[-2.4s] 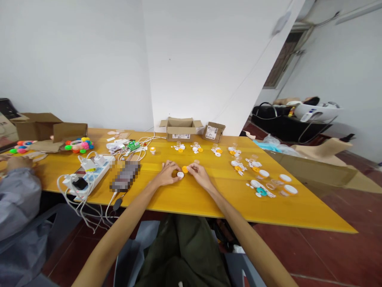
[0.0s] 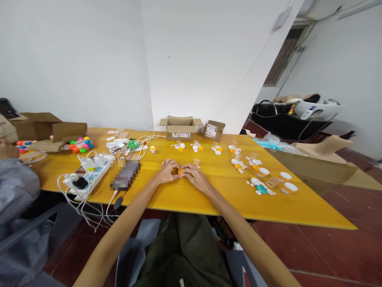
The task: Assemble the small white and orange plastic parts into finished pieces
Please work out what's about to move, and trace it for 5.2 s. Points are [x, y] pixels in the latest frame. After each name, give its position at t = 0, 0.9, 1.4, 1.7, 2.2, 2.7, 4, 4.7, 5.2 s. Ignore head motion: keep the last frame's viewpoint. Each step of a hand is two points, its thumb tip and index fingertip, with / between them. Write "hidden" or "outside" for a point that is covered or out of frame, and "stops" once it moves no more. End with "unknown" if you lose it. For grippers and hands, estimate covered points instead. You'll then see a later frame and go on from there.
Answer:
left hand: [183, 177]/[181, 173] [182, 176]/[181, 173] [181, 170]/[181, 168] [183, 167]/[183, 165] [184, 169]/[182, 166] [184, 170]/[183, 167] [187, 174]/[183, 168] [186, 176]/[184, 170] [183, 176]/[183, 168]
right hand: [181, 173]/[178, 177] [181, 173]/[177, 176] [182, 171]/[182, 174] [183, 170]/[184, 173] [183, 170]/[183, 165] [183, 171]/[181, 167] [181, 171]/[181, 171] [185, 165]/[186, 169] [195, 163]/[194, 157]

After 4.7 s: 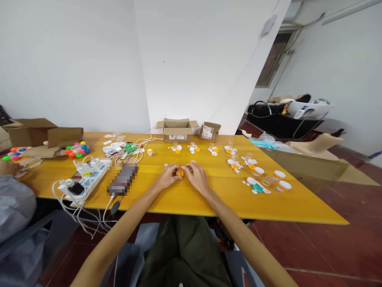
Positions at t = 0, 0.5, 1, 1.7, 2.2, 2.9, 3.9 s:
small white plastic piece: hidden hidden [168, 171] [167, 170] [167, 170] [169, 169] [178, 166]
small white plastic pin: hidden hidden [192, 169] [190, 168] [189, 166] [187, 165] [182, 166]
left hand: [183, 178]/[181, 172] [181, 178]/[181, 170] [165, 166]/[167, 164] [167, 172]/[170, 172] [164, 172]/[168, 170] [163, 167]/[168, 168] [177, 167]/[181, 166]
right hand: [182, 167]/[183, 171] [192, 165]/[191, 159] [195, 169]/[192, 162] [194, 170]/[189, 170] [192, 167]/[187, 168] [189, 167]/[188, 168] [183, 167]/[182, 168]

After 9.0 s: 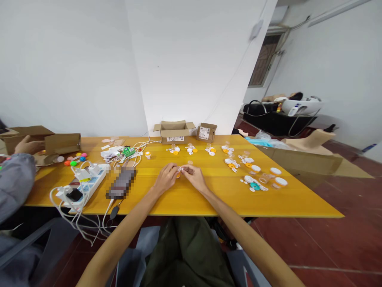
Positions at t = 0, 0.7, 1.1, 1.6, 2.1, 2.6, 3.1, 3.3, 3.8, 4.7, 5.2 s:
small white plastic piece: [180, 169] [177, 169] [177, 169] [159, 160] [160, 161] [167, 164] stops
small white plastic disc: hidden hidden hidden [163, 165] [168, 166] [171, 163] stops
left hand: [177, 172]/[182, 170] [178, 170]/[179, 171] [179, 169]/[178, 171] [161, 159]/[159, 160] [163, 161]/[160, 161] [169, 166]/[167, 164] stops
right hand: [180, 171]/[179, 170] [179, 171]/[179, 170] [179, 171]/[178, 171] [166, 172]/[165, 170] [168, 168]/[167, 169] [170, 161]/[171, 163] [169, 162]/[169, 164] stops

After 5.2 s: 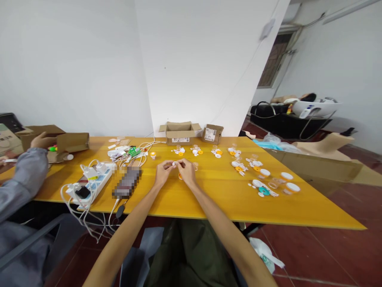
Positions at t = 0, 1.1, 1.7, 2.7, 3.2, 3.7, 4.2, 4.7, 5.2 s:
small white plastic piece: [174, 164] hidden hidden [175, 164] [176, 165] [181, 162] [182, 172] [181, 173] hidden
left hand: [176, 166]/[175, 163] [177, 166]/[177, 163] [178, 167]/[174, 165] [176, 164]/[174, 165] [176, 164]/[175, 166] [182, 171]/[179, 166] [185, 180]/[181, 177] stops
right hand: [175, 162]/[174, 166] [173, 164]/[174, 166] [173, 163]/[174, 165] [173, 165]/[174, 164] [174, 164]/[174, 165] [180, 163]/[180, 162] [179, 172]/[177, 173] stops

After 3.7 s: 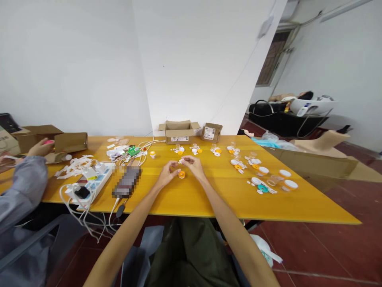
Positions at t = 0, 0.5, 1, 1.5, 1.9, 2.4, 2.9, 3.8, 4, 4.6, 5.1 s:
orange round plastic part: [181, 175] [181, 175] [181, 175] [181, 174] [180, 173] [180, 173] [180, 174] [178, 169] stops
small white plastic piece: [181, 161] [181, 171] [180, 172] hidden hidden hidden [181, 171] [180, 168] [180, 168] hidden hidden
clear plastic cup: [195, 164] [195, 164] [195, 164] [195, 164] [195, 164] [195, 164] [191, 166] [182, 169] stops
left hand: [181, 170]/[178, 165] [185, 179]/[181, 176] [184, 178]/[181, 176] [184, 178]/[181, 177] [184, 178]/[181, 176] [184, 178]/[180, 176] [183, 178]/[181, 175] [183, 174]/[180, 169] [183, 174]/[179, 168] [182, 170]/[181, 168] [182, 171]/[181, 168]
right hand: [179, 162]/[179, 161] [179, 171]/[177, 172] [179, 172]/[175, 173] [180, 172]/[175, 174] [180, 172]/[176, 174] [180, 172]/[176, 174] [190, 164]/[186, 160] [179, 170]/[177, 168] [180, 170]/[177, 167] [180, 170]/[178, 166] [181, 168]/[178, 170]

